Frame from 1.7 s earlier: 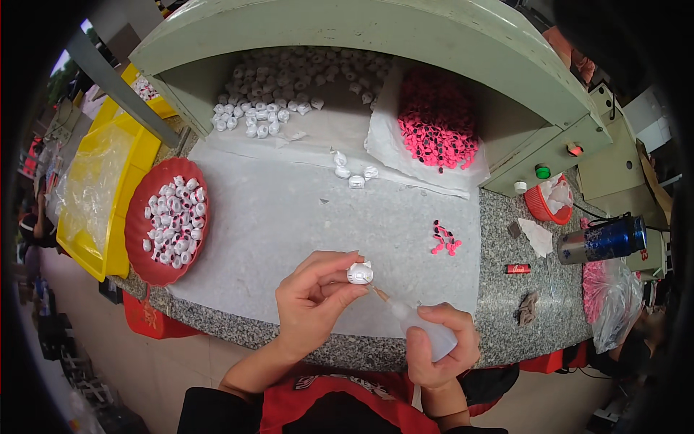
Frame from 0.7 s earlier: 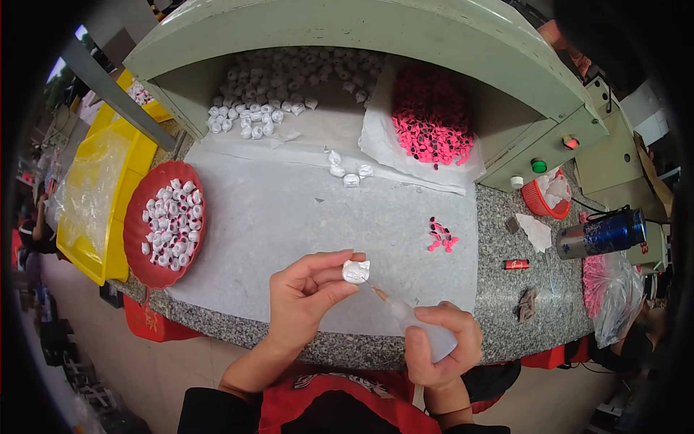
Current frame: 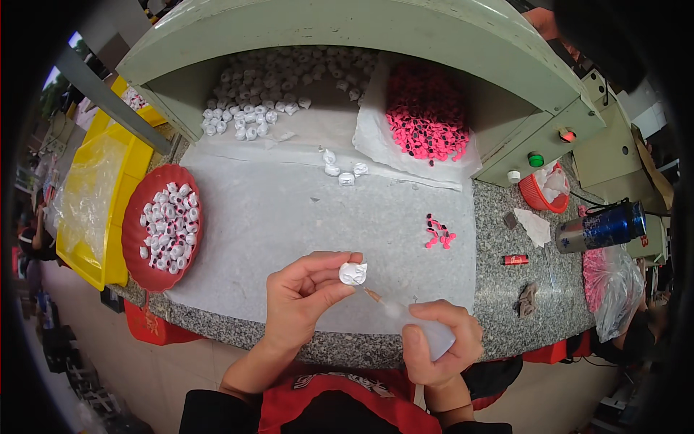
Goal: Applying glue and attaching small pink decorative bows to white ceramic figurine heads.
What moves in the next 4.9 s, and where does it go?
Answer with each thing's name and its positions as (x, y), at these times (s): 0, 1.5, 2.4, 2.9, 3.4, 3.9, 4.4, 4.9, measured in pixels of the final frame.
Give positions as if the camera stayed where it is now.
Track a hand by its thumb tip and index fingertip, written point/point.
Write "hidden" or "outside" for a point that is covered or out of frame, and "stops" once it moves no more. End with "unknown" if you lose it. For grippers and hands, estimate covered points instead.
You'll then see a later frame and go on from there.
translucent glue squeeze bottle: (425, 331) (416, 304) (406, 301) (409, 297) (395, 287) (405, 274) (423, 286) (417, 330)
white figurine head: (352, 273) (370, 285) (371, 283) (371, 297) (357, 288) hidden hidden hidden
white figurine head: (332, 169) (332, 169) (332, 169) (332, 169) (332, 169) (332, 169) (335, 202) (352, 270)
left hand: (348, 288)/(347, 256) (363, 294)/(370, 273) (358, 286)/(361, 261) (361, 306)/(364, 287) (347, 297)/(350, 277) (193, 211)/(188, 195) (321, 202)/(328, 186) (354, 283)/(345, 258)
right hand: (407, 324)/(420, 307) (378, 297)/(382, 279) (366, 299)/(378, 280) (372, 306)/(380, 287) (354, 298)/(362, 283) (369, 272)/(377, 256) (397, 288)/(413, 259) (396, 324)/(413, 305)

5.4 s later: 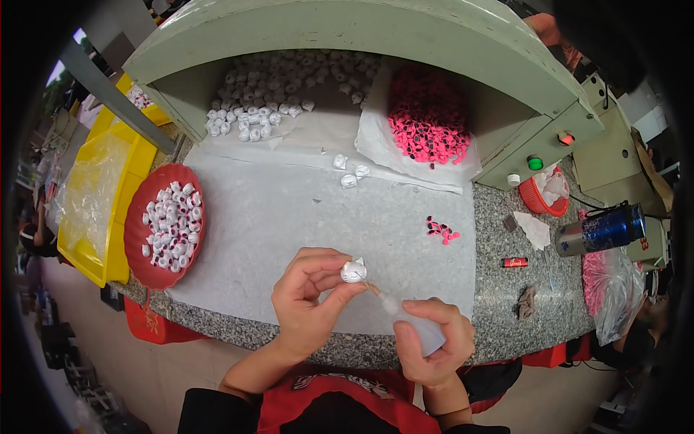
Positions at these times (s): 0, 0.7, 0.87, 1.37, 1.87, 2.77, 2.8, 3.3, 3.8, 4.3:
translucent glue squeeze bottle: (418, 327) (419, 329) (422, 330) (425, 335) (466, 271) (418, 294) (416, 295) (420, 297) (415, 305) (416, 305)
white figurine head: (354, 271) (353, 272) (352, 272) (353, 275) (371, 276) (364, 271) (367, 273) (373, 285) (373, 289) (374, 291)
left hand: (358, 287)/(343, 261) (352, 288)/(340, 258) (353, 289)/(341, 258) (350, 291)/(343, 262) (365, 289)/(364, 255) (360, 283)/(360, 253) (362, 284)/(362, 255) (368, 298)/(375, 273) (365, 296)/(374, 276) (358, 293)/(364, 277)
right hand: (396, 322)/(410, 304) (398, 324)/(410, 306) (399, 323)/(412, 306) (404, 327)/(414, 314) (453, 264)/(454, 251) (378, 296)/(386, 290) (380, 296)/(388, 289) (379, 297)/(385, 279) (381, 299)/(385, 285) (374, 306)/(385, 284)

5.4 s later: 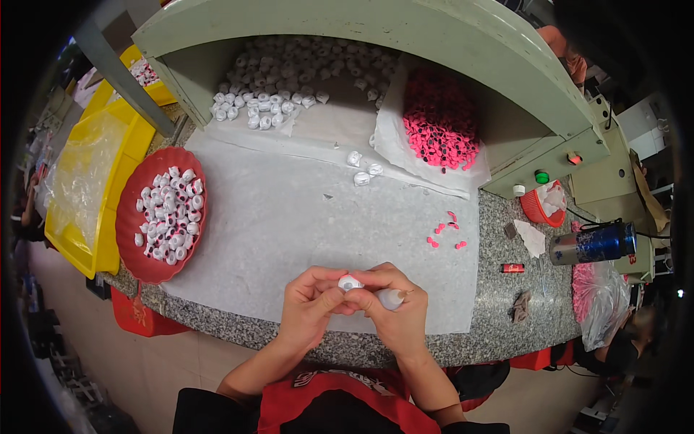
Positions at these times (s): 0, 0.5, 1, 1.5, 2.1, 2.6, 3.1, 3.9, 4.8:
translucent glue squeeze bottle: (390, 298) (417, 283) (436, 295) (444, 297) (450, 325) (446, 329) (453, 333) (455, 317) (466, 290)
white figurine head: (361, 179) (361, 179) (360, 178) (380, 260) (390, 264) (384, 269) (385, 269) (382, 268) (392, 270)
left hand: (338, 288)/(342, 274) (169, 224)/(165, 217) (355, 182)/(348, 165) (365, 266)/(373, 237) (384, 280)/(386, 248) (378, 284)/(379, 255) (376, 285)/(378, 255) (373, 286)/(377, 257) (384, 286)/(389, 258)
right hand: (347, 296)/(355, 275) (389, 271)/(397, 262) (411, 288)/(424, 268) (431, 305)/(448, 277) (430, 320)/(453, 302) (423, 323)/(444, 308) (431, 326)/(450, 312) (447, 308)/(456, 296) (425, 285)/(429, 279)

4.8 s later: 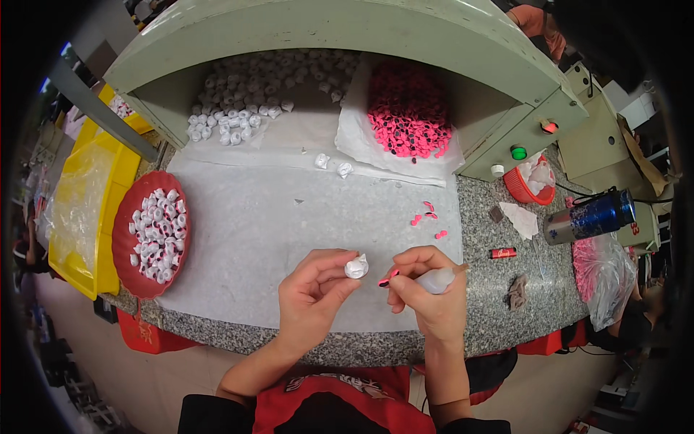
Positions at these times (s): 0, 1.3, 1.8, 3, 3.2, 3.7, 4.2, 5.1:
translucent glue squeeze bottle: (436, 281) (406, 293) (401, 299) (387, 293) (363, 281) (373, 295) (413, 300) (404, 329)
white figurine head: (357, 267) (355, 282) (356, 297) (344, 288) (320, 277) hidden hidden hidden
white figurine head: (322, 161) (322, 161) (322, 161) (322, 161) (322, 161) (314, 159) (333, 266) (330, 272)
small pink and black bow: (386, 281) (359, 291) hidden hidden hidden hidden hidden hidden
left hand: (352, 283)/(353, 255) (352, 290)/(355, 268) (348, 305)/(350, 282) (338, 299)/(337, 274) (304, 282)/(301, 262) (312, 166)/(309, 152) (334, 281)/(327, 248) (331, 285)/(326, 260)
right hand: (390, 279)/(395, 272) (364, 294)/(369, 278) (358, 306)/(363, 286) (344, 295)/(353, 281) (327, 285)/(336, 271) (346, 293)/(355, 271) (397, 302)/(408, 278) (386, 322)/(396, 305)

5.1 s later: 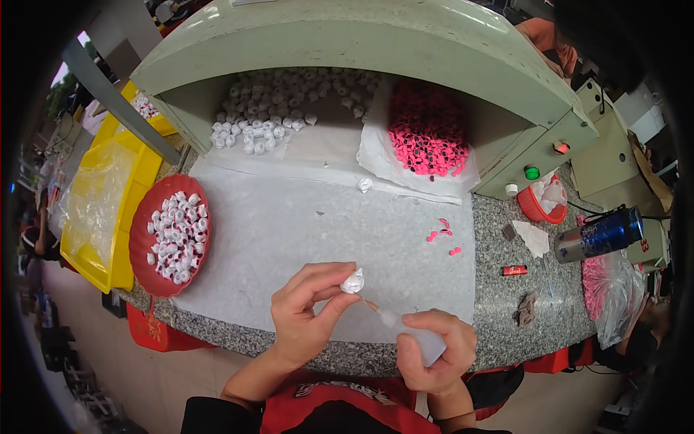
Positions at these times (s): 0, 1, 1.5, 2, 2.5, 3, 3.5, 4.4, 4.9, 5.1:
translucent glue squeeze bottle: (419, 339) (427, 340) (443, 333) (426, 337) (444, 227) (423, 301) (418, 304) (413, 297) (413, 302) (407, 299)
white figurine head: (352, 282) (358, 283) (365, 282) (360, 283) (355, 284) (370, 283) (368, 291) (369, 284) (373, 303) (368, 300)
small pink and black bow: (432, 235) (432, 235) (432, 235) (432, 235) (409, 262) (380, 296) (373, 300) (372, 289) hidden hidden
left hand: (351, 295)/(348, 270) (350, 298)/(346, 266) (360, 295)/(361, 264) (354, 296)/(355, 264) (352, 297)/(350, 269) (367, 297)/(367, 272) (362, 302)/(367, 278) (361, 288)/(368, 275) (361, 312)/(364, 292) (360, 309)/(362, 288)
right hand: (402, 331)/(412, 316) (410, 333)/(420, 315) (430, 327)/(445, 305) (410, 329)/(420, 312) (434, 233)/(448, 228) (384, 303)/(392, 293) (375, 303)/(384, 293) (379, 295)/(383, 284) (374, 312)/(380, 295) (371, 306)/(376, 292)

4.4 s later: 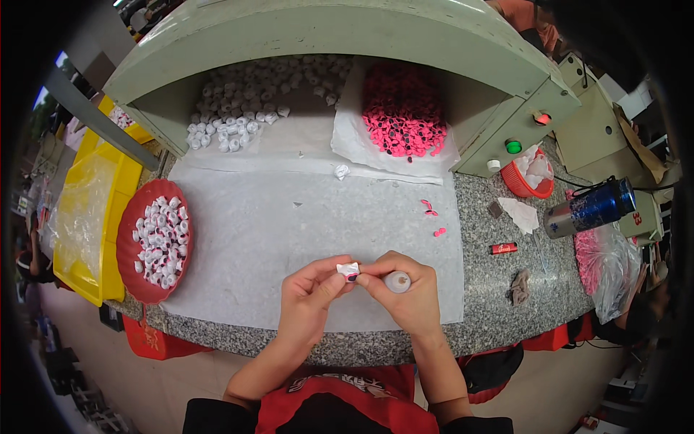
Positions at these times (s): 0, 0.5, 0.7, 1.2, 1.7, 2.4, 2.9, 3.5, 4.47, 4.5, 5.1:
translucent glue squeeze bottle: (397, 282) (397, 287) (391, 285) (368, 277) (409, 258) (416, 272) (416, 288) (422, 283) (403, 329) (405, 329) (412, 329)
white figurine head: (348, 271) (354, 290) (351, 288) (331, 280) hidden hidden hidden hidden hidden hidden hidden
white figurine head: (342, 171) (342, 171) (342, 171) (342, 171) (342, 171) (342, 171) (338, 205) (332, 262) (334, 272) (335, 272) (340, 274)
bunch of white figurine heads: hidden hidden hidden hidden (241, 127) (285, 128) (267, 191) stops
left hand: (343, 276)/(349, 262) (344, 302)/(345, 280) (343, 298)/(343, 276) (325, 291)/(323, 274) (170, 208)/(164, 191) (306, 130)/(299, 122) (338, 177)/(343, 165) (337, 278)/(327, 249) (335, 283)/(329, 260) (335, 283)/(330, 259) (342, 291)/(336, 257)
right hand: (362, 282)/(365, 270) (357, 300)/(362, 282) (354, 295)/(358, 279) (333, 286)/(338, 275) (373, 259)/(380, 250) (386, 267)/(390, 260) (386, 284)/(391, 275) (406, 287)/(417, 258) (386, 322)/(395, 304) (388, 322)/(396, 303) (395, 323)/(404, 304)

